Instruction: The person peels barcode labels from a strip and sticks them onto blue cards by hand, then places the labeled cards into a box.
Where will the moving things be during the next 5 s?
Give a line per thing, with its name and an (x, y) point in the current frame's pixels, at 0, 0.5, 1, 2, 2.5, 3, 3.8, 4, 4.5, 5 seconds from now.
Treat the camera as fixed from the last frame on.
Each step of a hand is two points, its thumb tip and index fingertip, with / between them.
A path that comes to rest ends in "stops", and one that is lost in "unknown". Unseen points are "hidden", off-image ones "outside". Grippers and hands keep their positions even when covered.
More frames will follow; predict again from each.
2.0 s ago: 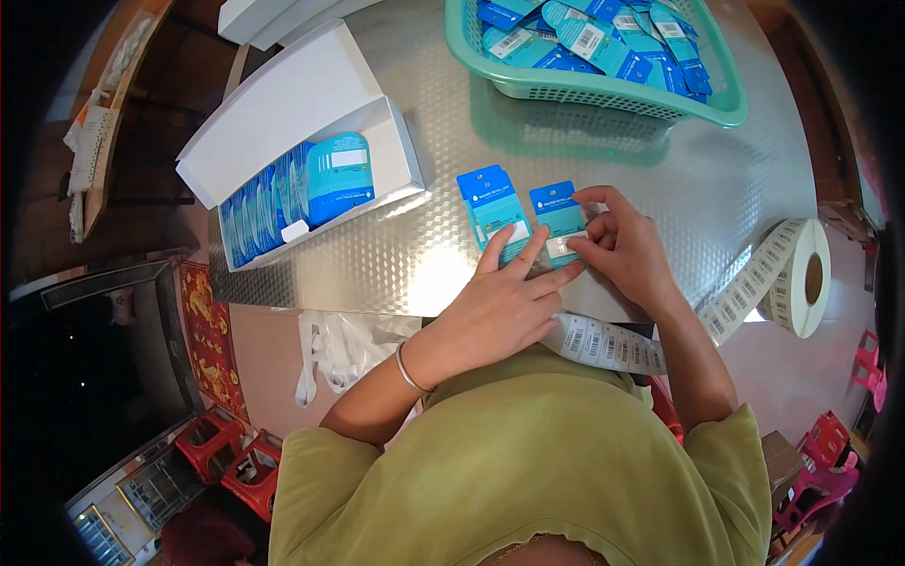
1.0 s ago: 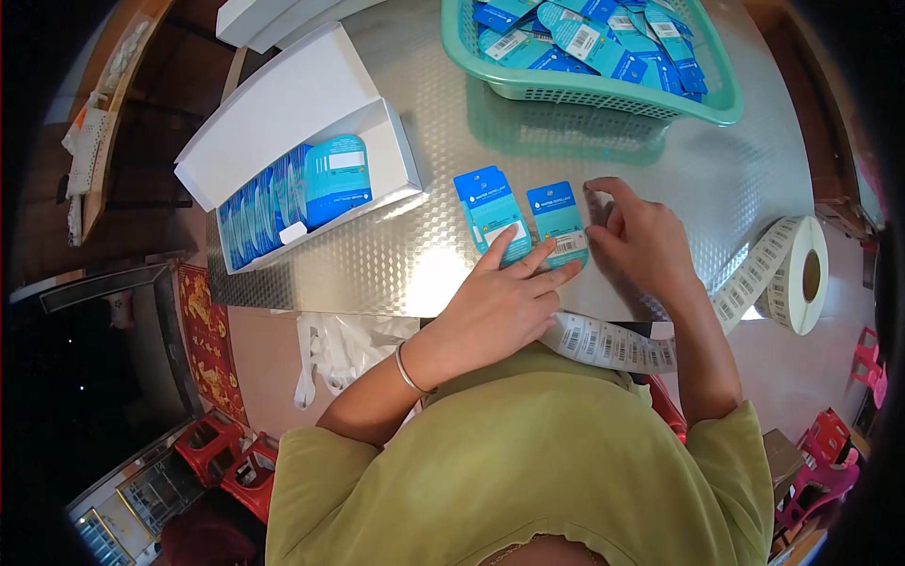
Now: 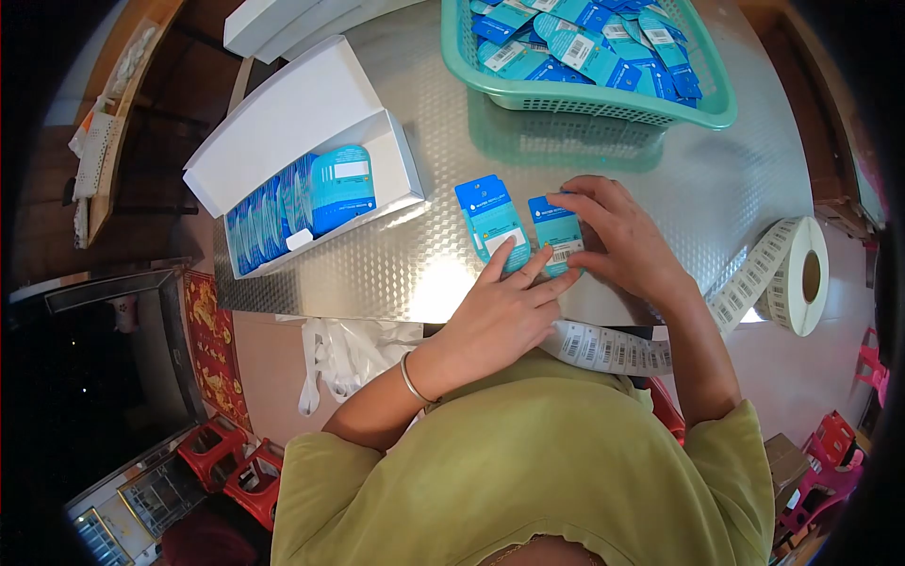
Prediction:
blue and teal card: (556, 233) (559, 233) (589, 258) hidden hidden hidden hidden hidden hidden hidden
blue and teal card: (493, 224) (493, 224) (493, 224) (523, 234) (541, 247) (541, 247) (561, 242) stops
barcode label strip: (608, 350) (608, 350) (616, 368) (596, 354) (602, 357) (602, 353) (609, 357) stops
white barcode label: hidden hidden hidden hidden (569, 341) (571, 282) (570, 258) stops
left hand: (546, 335)/(539, 318) (543, 337)/(540, 319) (542, 355)/(551, 343) (557, 339)/(553, 344) (554, 324)/(564, 325) (536, 336)/(535, 325) (549, 337)/(543, 324) stops
right hand: (580, 256)/(559, 205) (586, 261)/(571, 210) (590, 241)/(557, 183) (559, 268)/(534, 239) (582, 352)/(554, 312) (589, 279)/(589, 274) (585, 258)/(586, 238) (585, 261)/(579, 217) (583, 260)/(579, 198) (582, 260)/(581, 198)

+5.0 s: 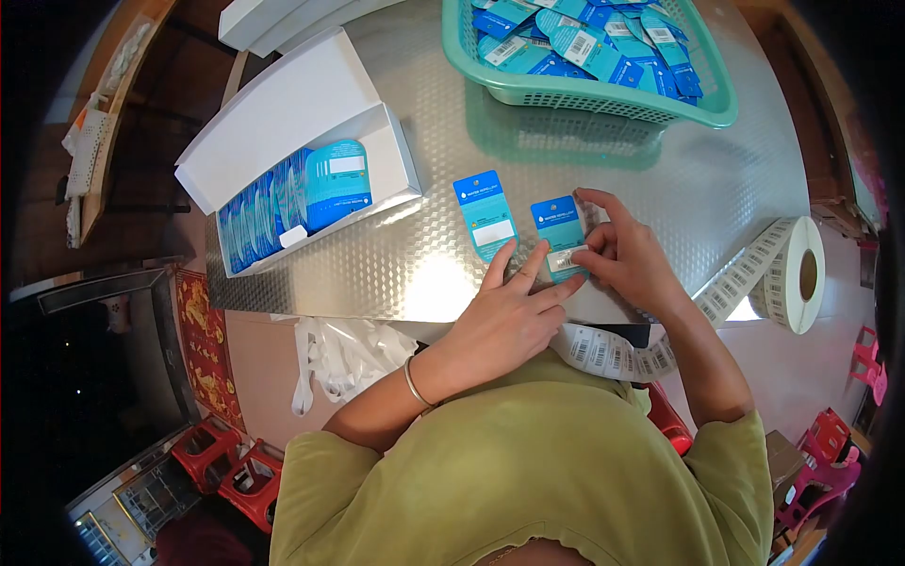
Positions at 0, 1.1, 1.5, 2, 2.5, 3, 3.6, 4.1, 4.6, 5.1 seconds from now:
blue and teal card: (561, 238) (560, 237) (559, 237) (560, 238) (566, 248) (654, 35) hidden hidden hidden hidden
blue and teal card: (485, 215) (485, 215) (485, 215) (485, 215) (485, 215) (485, 215) (487, 215) (529, 242) (529, 242) (578, 268)
barcode label strip: (611, 355) (611, 355) (611, 355) (611, 355) (617, 359) (623, 372) (606, 366) (592, 343) (591, 320) (608, 322)
white barcode label: (567, 259) (564, 260) (567, 258) (570, 258) (570, 268) (643, 27) hidden hidden hidden hidden
white barcode label: hidden hidden hidden hidden hidden hidden hidden (569, 347) (587, 322) (558, 256)
left hand: (548, 333)/(545, 320) (548, 332)/(544, 320) (547, 329)/(547, 318) (548, 330)/(543, 321) (551, 342)/(555, 329) (560, 365)/(555, 355) (549, 360)/(549, 348) (551, 338)/(567, 332) (534, 328)/(532, 324) (542, 352)/(541, 338)
right hand: (582, 257)/(580, 195) (576, 261)/(579, 197) (573, 260)/(573, 202) (591, 244)/(603, 181) (585, 267)/(552, 205) (680, 85)/(694, 37) (530, 278)/(494, 248) (585, 358)/(550, 318) (595, 313)/(592, 305) (572, 247)/(570, 249)

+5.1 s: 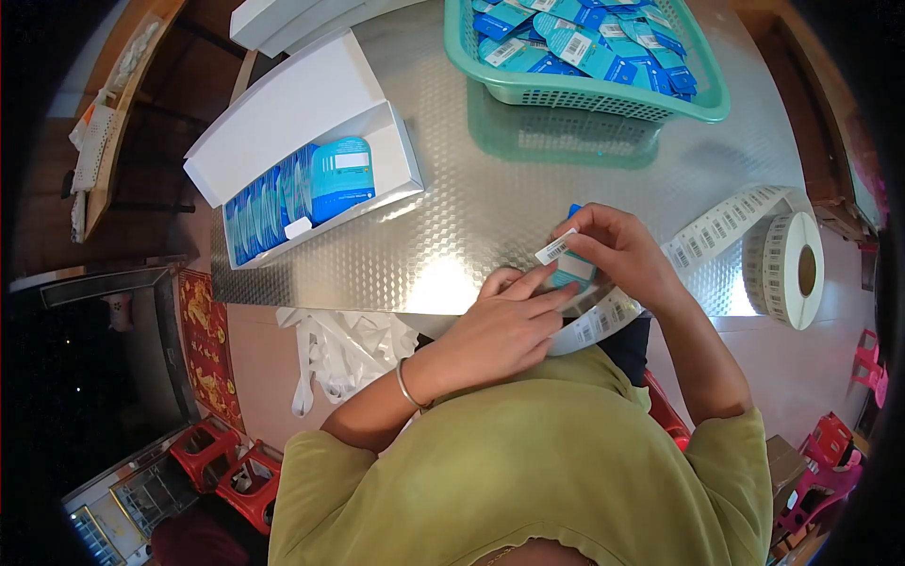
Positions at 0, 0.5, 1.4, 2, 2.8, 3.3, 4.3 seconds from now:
blue and teal card: (575, 258) (569, 239) stops
white barcode label: (556, 248) (559, 233) (575, 257) stops
left hand: (541, 343)/(540, 330) (553, 328)/(547, 319) stops
right hand: (569, 238)/(568, 241) (570, 226)/(568, 225) (584, 255)/(587, 242) (582, 256)/(587, 243) (582, 254)/(590, 244) (581, 254)/(590, 244) (607, 229)/(612, 187)

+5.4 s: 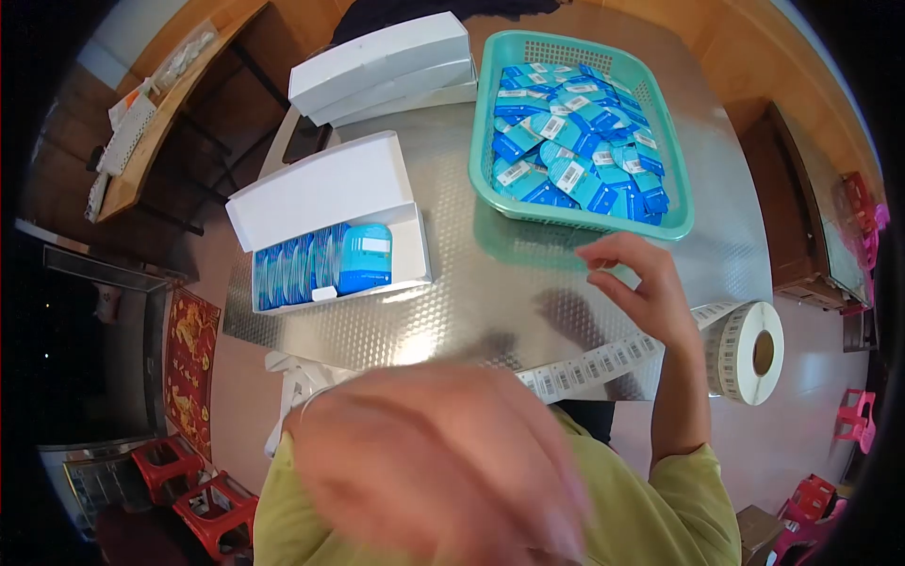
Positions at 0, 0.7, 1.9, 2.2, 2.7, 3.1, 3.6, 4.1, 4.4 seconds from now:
barcode label strip: (601, 364) (601, 364) (587, 373) (513, 374) (519, 346) (528, 342) (504, 400) (500, 404) (492, 409)
left hand: (495, 525)/(502, 509) outside (478, 420)/(471, 413) (395, 417)/(389, 416) (346, 413)/(343, 415) (311, 414)/(306, 418) (301, 425)/(296, 424) (288, 423)/(282, 420) (327, 400)/(319, 396)
right hand: (600, 273)/(593, 243) (727, 307)/(740, 286) (746, 357)/(756, 344) (738, 331)/(747, 328) (740, 329)/(751, 319) (759, 339)/(766, 327) (713, 303)/(723, 300) (719, 330)/(768, 312) (723, 384)/(767, 335)

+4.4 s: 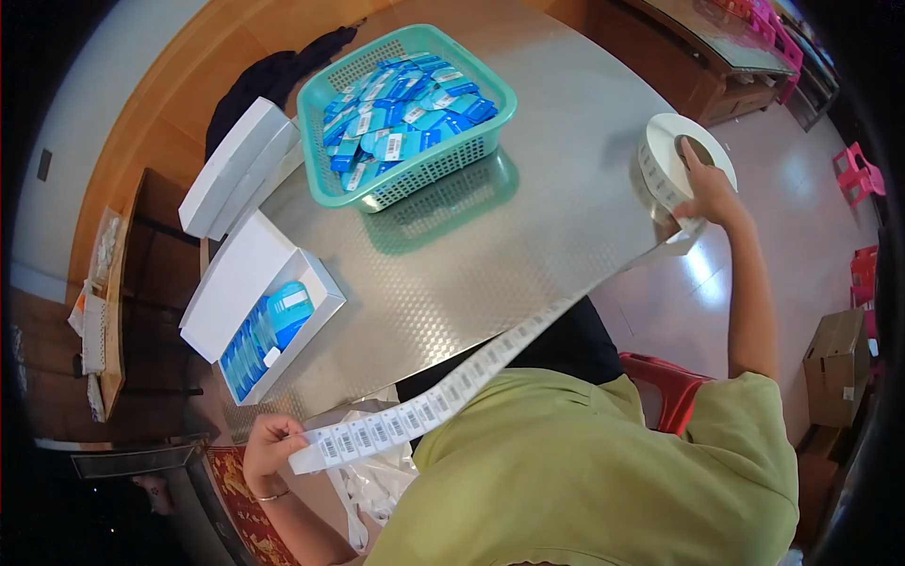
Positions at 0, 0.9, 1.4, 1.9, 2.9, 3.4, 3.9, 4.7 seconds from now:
roll of barcode labels: (686, 166) (689, 170) (694, 173) (695, 174) (688, 182) (689, 183) (678, 184) (678, 184)
barcode label strip: (467, 379) (548, 353) (559, 345) (546, 335) (523, 337) (507, 340) (406, 382) (398, 397)
left hand: (308, 440)/(303, 441) (375, 404)/(371, 406) (383, 403)/(377, 403) (383, 414)/(377, 413) (381, 418)/(373, 416) (385, 420)/(377, 417) (386, 411)/(375, 415) (337, 383)/(325, 374)
right hand: (683, 213)/(686, 138) (653, 192)/(679, 142) (686, 217)/(686, 149) (651, 181)/(679, 136) (666, 229)/(681, 153) (641, 168)/(670, 141) (494, 220)/(471, 185) (405, 409)/(374, 398)

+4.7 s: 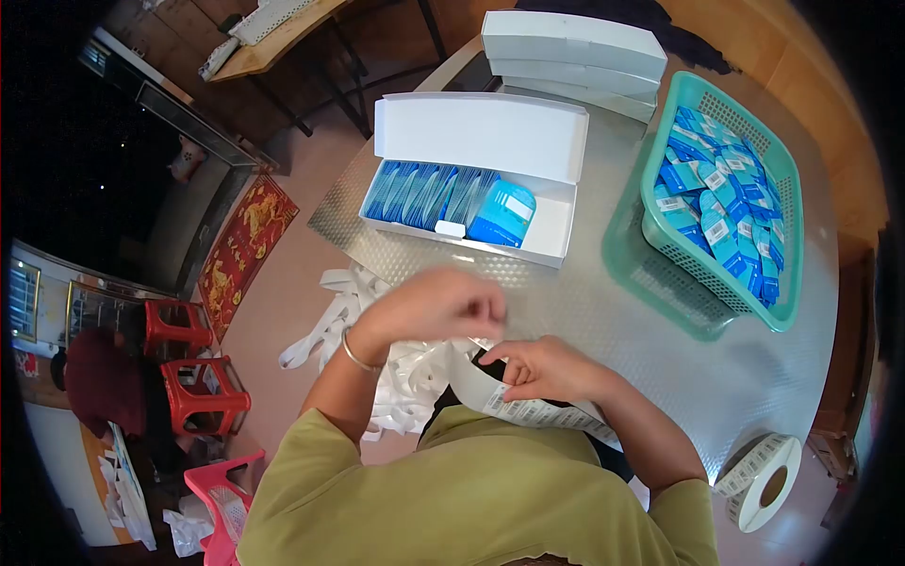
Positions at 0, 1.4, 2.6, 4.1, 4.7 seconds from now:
small stack of blue cards: (502, 214) (519, 220) (518, 228) (617, 376) (633, 341)
row of blue cards: (426, 195) (426, 195) (415, 192) (470, 206) (441, 189)
left hand: (497, 337)/(492, 315) (518, 227)/(513, 189) (530, 237)/(526, 205) (627, 345)/(632, 351) (539, 237)/(545, 235)
right hand: (505, 401)/(490, 362) (505, 400)/(490, 375) (505, 400)/(490, 375) (491, 395)/(475, 382) (498, 392)/(487, 377)

